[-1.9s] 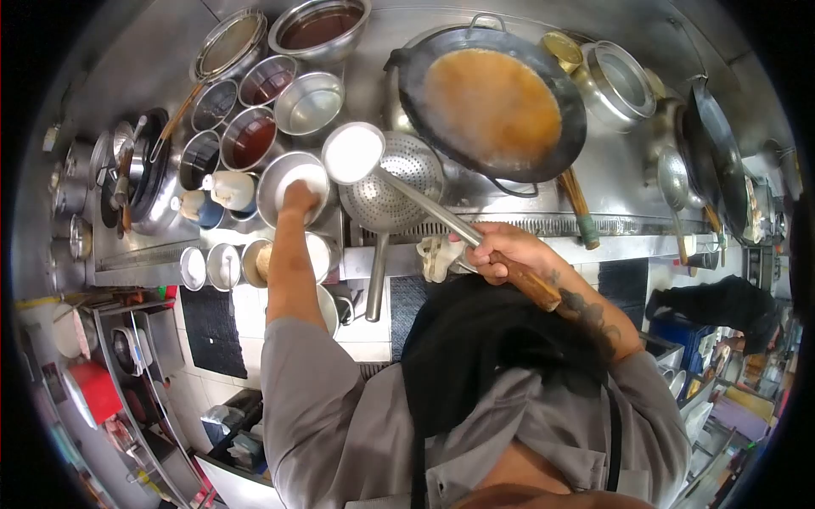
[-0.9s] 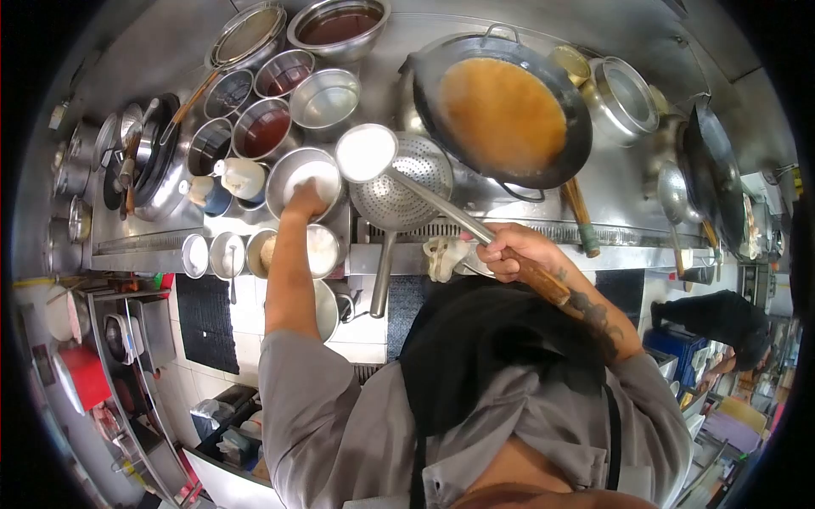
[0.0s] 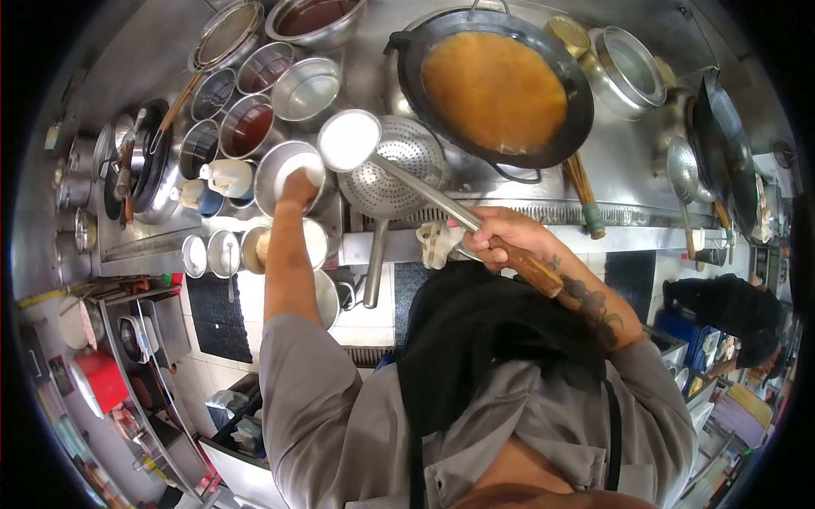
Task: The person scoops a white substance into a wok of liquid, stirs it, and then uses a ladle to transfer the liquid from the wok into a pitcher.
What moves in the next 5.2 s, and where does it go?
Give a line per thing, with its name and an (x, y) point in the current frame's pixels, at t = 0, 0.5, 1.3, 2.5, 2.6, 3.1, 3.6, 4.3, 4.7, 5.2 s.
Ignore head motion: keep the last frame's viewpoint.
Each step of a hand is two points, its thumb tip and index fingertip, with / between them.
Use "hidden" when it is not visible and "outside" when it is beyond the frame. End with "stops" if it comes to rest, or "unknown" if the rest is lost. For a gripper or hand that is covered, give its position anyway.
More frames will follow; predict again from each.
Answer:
long steel ladle with wooden handle: (436, 199) (449, 200) (488, 217) (498, 218) (498, 218) (506, 215) (509, 218) (588, 181) (582, 153) (574, 167)
left hand: (311, 182)/(306, 173) (337, 156)/(335, 145) (384, 165)/(381, 145) (386, 161)/(383, 143) (384, 161)/(381, 144) (381, 140)/(383, 131) (392, 150)/(390, 149) (384, 106)/(375, 96) (386, 130)/(372, 120) (372, 136)/(352, 126)
right hand: (481, 237)/(454, 228) (494, 243)/(463, 231) (523, 252)/(497, 242) (533, 251)/(508, 244) (533, 251)/(505, 242) (541, 252)/(511, 241) (542, 250)/(512, 242) (622, 224)/(594, 210) (585, 196)/(582, 195) (584, 185)/(571, 183)

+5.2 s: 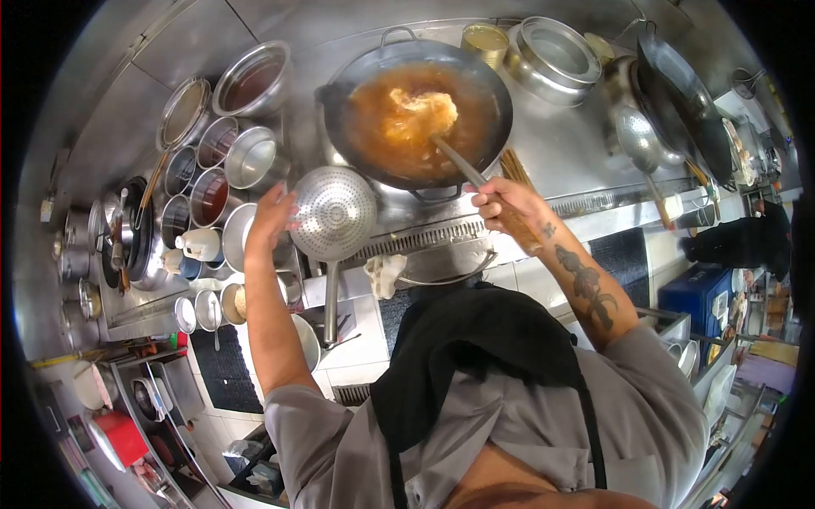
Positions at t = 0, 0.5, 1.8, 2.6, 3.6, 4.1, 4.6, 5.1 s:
long steel ladle with wooden handle: (471, 173) (479, 169) (472, 177) (477, 173) (477, 173) (481, 165) (487, 165) (473, 169)
left hand: (294, 193)/(283, 186) (293, 196)/(280, 190) (284, 199)/(266, 195) (293, 204)/(274, 197) (310, 213)/(289, 196) (315, 220)/(302, 199) (312, 222)/(298, 200) (310, 226)/(300, 205)
right hand: (484, 188)/(473, 190) (505, 177)/(491, 180) (481, 211)/(480, 212) (497, 201)/(493, 203) (485, 215)/(480, 202) (503, 191)/(502, 193) (502, 201)/(497, 197) (481, 210)/(478, 202)

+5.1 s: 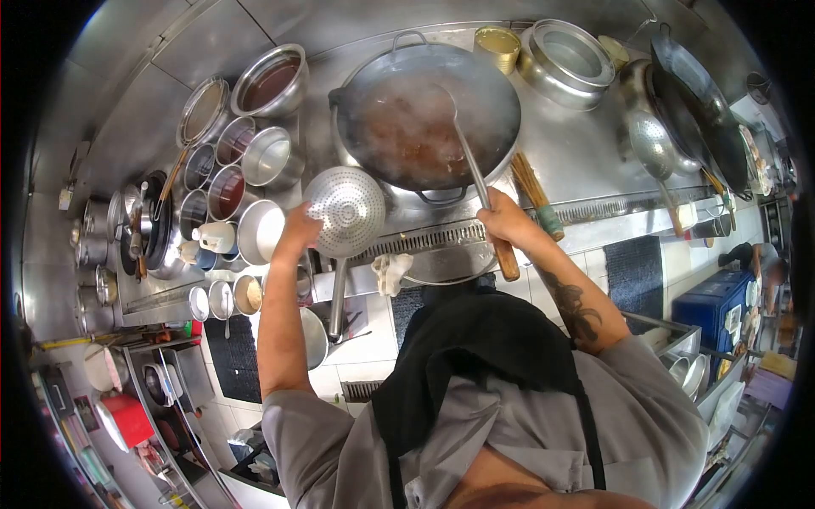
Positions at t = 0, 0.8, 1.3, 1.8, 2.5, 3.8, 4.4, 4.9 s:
long steel ladle with wooden handle: (475, 172) (481, 170) (496, 165) (482, 167) (485, 168) (492, 172) (486, 177) (489, 167)
right hand: (482, 212)/(480, 205) (492, 211)/(491, 207) (517, 195)/(509, 197) (485, 207)/(488, 196) (494, 211)/(495, 205) (513, 205)/(510, 206) (503, 210)/(500, 212) (508, 208)/(507, 207)

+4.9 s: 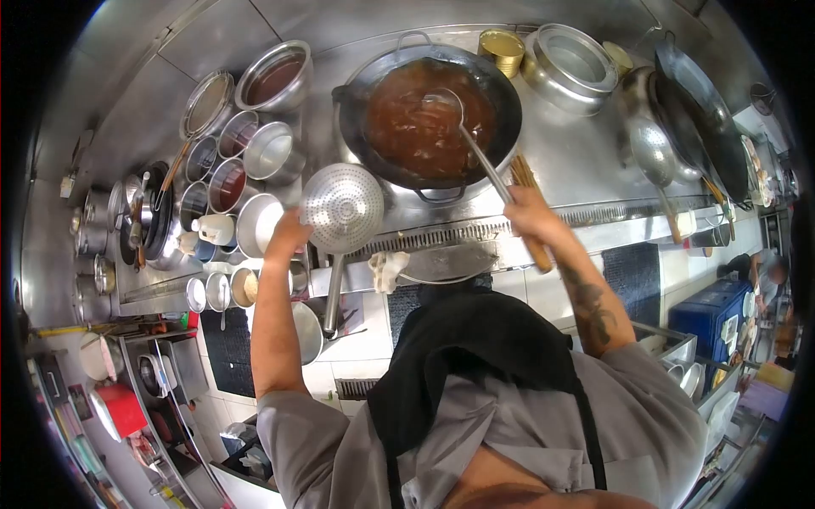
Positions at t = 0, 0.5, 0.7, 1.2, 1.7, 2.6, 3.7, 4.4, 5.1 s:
long steel ladle with wooden handle: (488, 168) (481, 176) (492, 170) (480, 175) (493, 169) (477, 170) (469, 171) (493, 138) (492, 140)
left hand: (312, 227)/(302, 212) (310, 227)/(304, 214) (302, 226)/(293, 212) (302, 226)/(294, 210) (305, 229)/(301, 212) (289, 227)/(282, 213) (296, 225)/(286, 212) (294, 226)/(286, 212) (300, 227)/(292, 215)
right hand: (505, 209)/(505, 208) (488, 214)/(488, 206) (506, 203)/(504, 207) (484, 215)/(484, 212) (513, 198)/(509, 201) (482, 208)/(483, 202) (476, 206)/(475, 201) (515, 178)/(504, 168) (501, 171)/(500, 158)

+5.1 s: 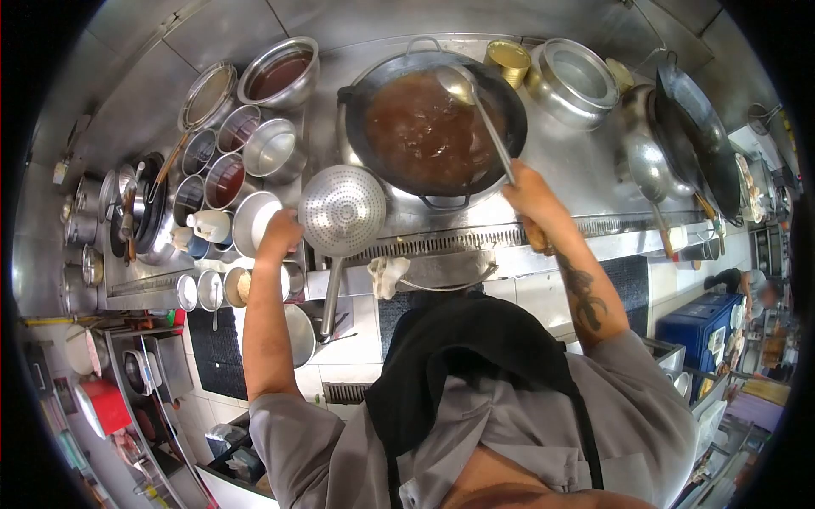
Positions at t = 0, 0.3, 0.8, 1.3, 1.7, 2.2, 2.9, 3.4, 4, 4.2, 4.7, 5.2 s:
long steel ladle with wooden handle: (502, 151) (494, 165) (477, 175) (486, 170) (515, 148) (487, 156) (528, 134) (517, 135) (481, 166) (496, 170) (503, 169) (494, 168)
left hand: (301, 227)/(293, 215) (300, 228)/(298, 219) (302, 231)/(298, 221) (302, 229)/(300, 228) (297, 233)/(294, 238) (297, 235)/(295, 238) (287, 234)/(288, 238) (294, 232)/(295, 237) (295, 239)/(294, 239) (292, 233)/(292, 231) (292, 235)/(288, 225) (301, 234)/(298, 223)
right hand: (510, 182)/(509, 170) (510, 184)/(505, 188) (485, 206)/(484, 203) (503, 197)/(501, 200) (534, 192)/(523, 181) (490, 196)/(492, 192) (542, 173)/(532, 166) (523, 167)/(520, 159) (485, 201)/(487, 200) (517, 194)/(508, 196) (520, 202)/(514, 200) (494, 207)/(495, 201)

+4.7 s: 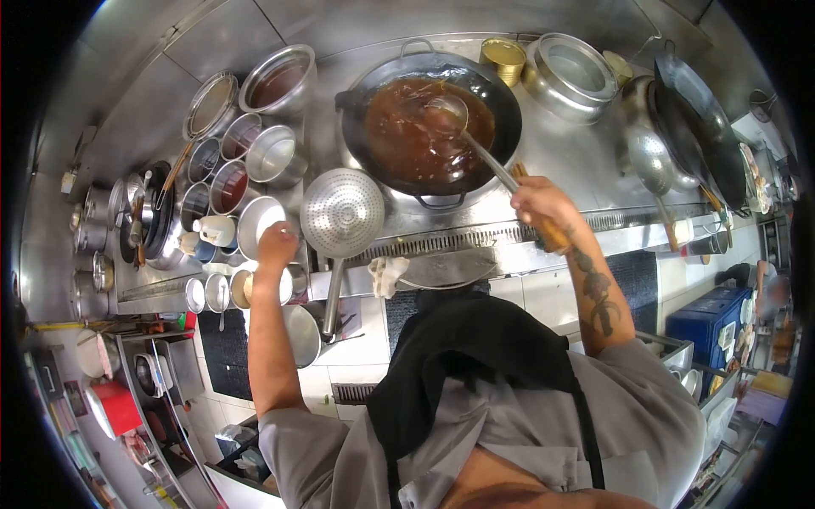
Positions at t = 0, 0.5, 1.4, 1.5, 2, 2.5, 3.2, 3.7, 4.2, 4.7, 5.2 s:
long steel ladle with wooden handle: (494, 165) (486, 165) (469, 178) (469, 180) (445, 189) (471, 175) (451, 176) (495, 134) (515, 124) (451, 170) (345, 243)
left hand: (292, 237)/(288, 227) (300, 236)/(298, 226) (299, 238)/(297, 229) (294, 232)/(293, 223) (254, 228)/(249, 214) (254, 224)/(250, 214) (246, 230)/(246, 224) (246, 224)/(244, 224) (232, 219)/(231, 219) (266, 231)/(260, 222) (283, 236)/(277, 225)
right hand: (512, 198)/(506, 196) (487, 204)/(488, 198) (478, 215)/(476, 212) (496, 205)/(488, 206) (478, 207)/(464, 204) (476, 214)/(477, 198) (474, 208)/(467, 204) (505, 218)/(520, 165) (531, 204)/(543, 166) (461, 245)/(463, 224) (370, 292)/(366, 278)

